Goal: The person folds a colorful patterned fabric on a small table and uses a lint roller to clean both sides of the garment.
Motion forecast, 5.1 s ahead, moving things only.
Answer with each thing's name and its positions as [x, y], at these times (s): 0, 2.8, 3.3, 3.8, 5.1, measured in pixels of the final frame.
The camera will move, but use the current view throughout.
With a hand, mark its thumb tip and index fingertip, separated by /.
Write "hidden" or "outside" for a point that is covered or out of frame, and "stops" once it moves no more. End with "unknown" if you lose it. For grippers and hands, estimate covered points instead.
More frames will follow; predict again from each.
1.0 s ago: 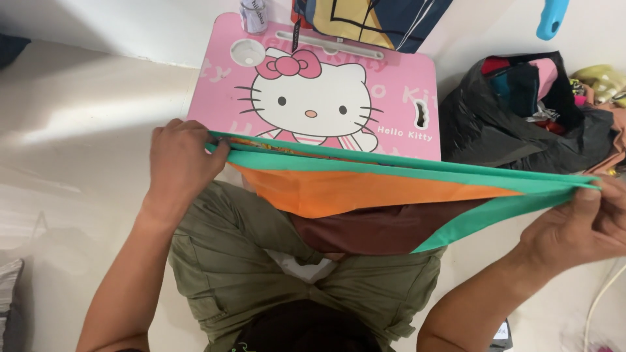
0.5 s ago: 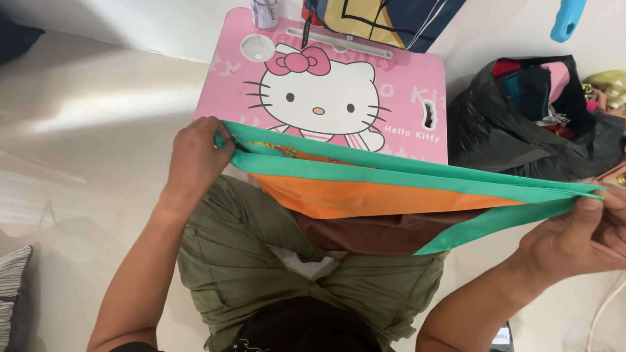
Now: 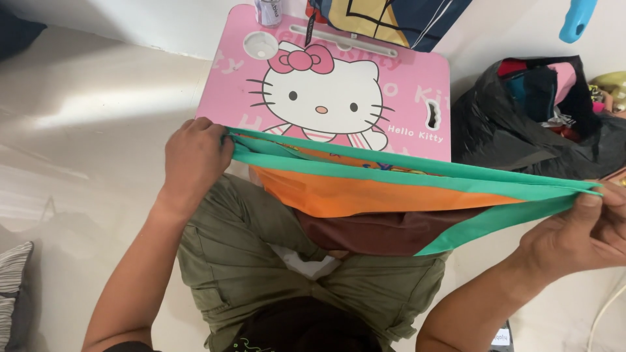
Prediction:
orange paisley scarf with green border: [377, 196] [332, 129] [378, 152] [376, 163] [371, 163]
left hand: [221, 141]/[217, 146] [60, 44]/[75, 37] [156, 43]/[150, 57] [150, 65]/[147, 53] [161, 68]/[166, 60]

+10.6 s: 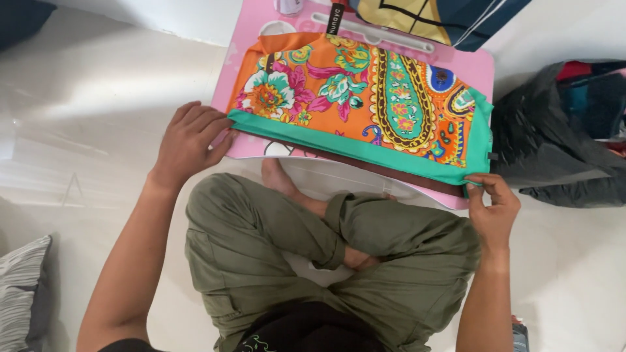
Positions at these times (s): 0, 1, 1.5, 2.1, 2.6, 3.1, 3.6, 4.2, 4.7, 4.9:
left hand: [232, 130]/[230, 124] [230, 113]/[228, 111] [242, 125]/[244, 109] [241, 116]/[240, 103] [237, 115]/[239, 109] [228, 113]/[235, 102] [238, 116]/[235, 113] [239, 122]/[238, 111] [231, 116]/[239, 102] [234, 118]/[238, 108]

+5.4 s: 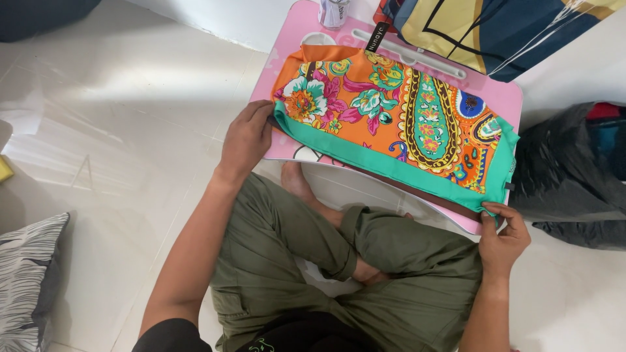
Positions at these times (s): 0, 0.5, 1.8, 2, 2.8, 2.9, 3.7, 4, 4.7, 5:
orange paisley scarf with green border: [395, 118] [393, 118] [394, 120] [393, 120] [386, 119] [386, 119] [390, 127] [398, 119] [379, 204] [380, 191]
left hand: [265, 120]/[273, 107] [261, 114]/[263, 115] [279, 117]/[265, 121] [281, 112]/[269, 114] [253, 117]/[267, 107] [252, 117]/[266, 104] [266, 137]/[270, 133] [268, 121]/[268, 117] [198, 98]/[204, 85] [175, 120]/[179, 108]
right hand: [488, 211]/[489, 210] [488, 211]/[489, 209] [487, 211]/[488, 209] [486, 211]/[487, 209] [482, 214]/[479, 209] [480, 213]/[477, 209] [471, 221]/[475, 219] [501, 214]/[502, 212] [589, 226]/[603, 220] [621, 259]/[625, 266]

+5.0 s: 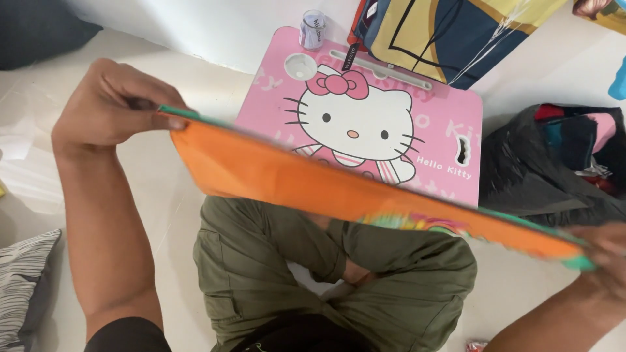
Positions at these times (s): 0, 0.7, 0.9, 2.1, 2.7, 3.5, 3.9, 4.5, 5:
orange paisley scarf with green border: [362, 194] [389, 81] [379, 102] [356, 126] [357, 121] [363, 114] [365, 115] [360, 114] [366, 126]
left hand: [172, 136]/[176, 126] [220, 8]/[229, 10] [249, 106]/[257, 95] [262, 134]/[268, 126] [294, 72]/[289, 81] [274, 59]/[290, 47] [281, 59]/[292, 47] [268, 38]/[285, 26] [308, 110]/[295, 83]
right hand: [588, 246]/[593, 253] [583, 146]/[596, 140] [501, 187]/[504, 183] [268, 156]/[280, 118] [270, 141]/[262, 115] [291, 135]/[288, 112] [282, 147]/[270, 117] [242, 152]/[247, 117] [412, 136]/[430, 119]

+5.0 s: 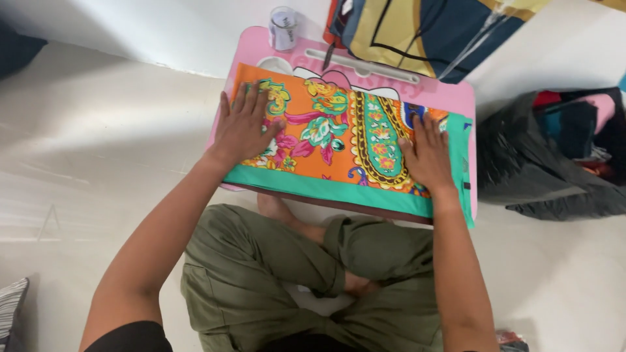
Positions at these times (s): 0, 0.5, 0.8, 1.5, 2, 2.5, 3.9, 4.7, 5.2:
orange paisley scarf with green border: [347, 142] [356, 149] [357, 154] [359, 170] stops
blue-handled lint roller: hidden outside outside outside outside outside [444, 130] [408, 121] [375, 165]
left hand: [283, 121]/[267, 91] [285, 129]/[263, 96] [272, 142]/[248, 112] [255, 146]/[236, 118] [251, 148]/[233, 119] [236, 146]/[215, 120] [421, 268]/[435, 230] [384, 260]/[397, 228] [369, 251]/[375, 221]
right hand: [398, 138]/[414, 117] [422, 138]/[439, 117] [441, 155]/[460, 137] [477, 186]/[486, 169] [477, 184]/[482, 167] outside [446, 148]/[453, 130] [411, 145]/[418, 128] [378, 190]/[385, 169]

